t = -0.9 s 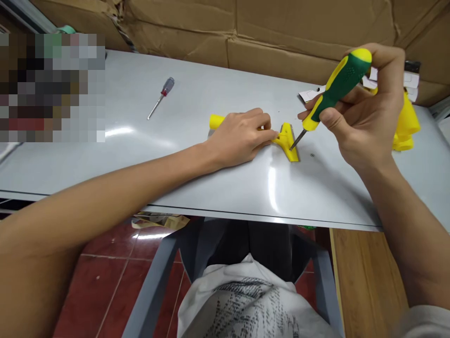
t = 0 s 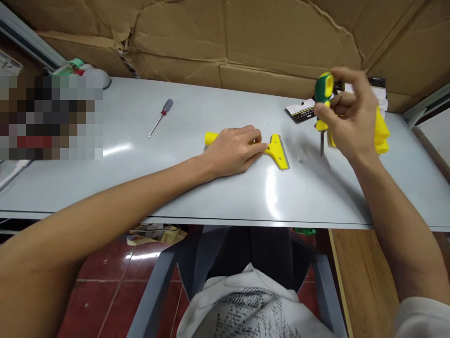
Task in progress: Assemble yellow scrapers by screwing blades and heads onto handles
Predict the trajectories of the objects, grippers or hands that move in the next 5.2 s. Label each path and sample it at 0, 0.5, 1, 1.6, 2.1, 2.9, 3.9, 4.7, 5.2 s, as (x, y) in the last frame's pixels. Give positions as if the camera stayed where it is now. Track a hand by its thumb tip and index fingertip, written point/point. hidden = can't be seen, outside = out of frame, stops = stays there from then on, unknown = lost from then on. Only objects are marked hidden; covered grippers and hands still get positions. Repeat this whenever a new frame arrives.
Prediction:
yellow scraper: (260, 146) (263, 138) (252, 128) (254, 139) (257, 143) (262, 143) (252, 144) (252, 149) (258, 149)
green and yellow screwdriver: (323, 111) (309, 143) (309, 149) stops
small metal screw: (300, 161) (300, 161) (292, 154) (279, 144) hidden hidden hidden hidden hidden
left hand: (263, 150)/(261, 150) (253, 137)/(260, 134) (242, 130)/(252, 126) (244, 140)/(255, 137) (246, 144)/(257, 141) (263, 147)/(260, 141) (260, 150)/(258, 148) (258, 154)/(256, 152) (266, 154)/(268, 150)
right hand: (312, 103)/(329, 74) (302, 140)/(297, 122) (294, 163)/(301, 160) (282, 145)/(279, 148) (276, 147)/(276, 143) (272, 153)/(278, 144) (297, 130)/(295, 131) (275, 155)/(271, 152) (283, 145)/(279, 149)

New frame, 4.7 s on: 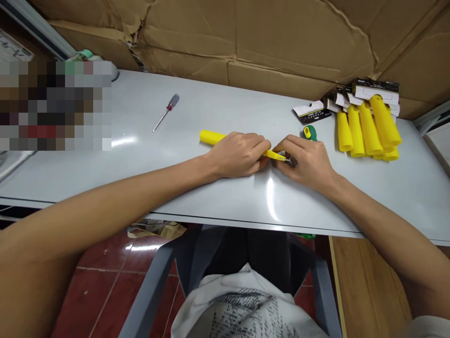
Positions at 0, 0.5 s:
left hand: (262, 155)/(260, 153) (271, 156)/(272, 152)
right hand: (279, 157)/(275, 154) (289, 147)/(284, 151)

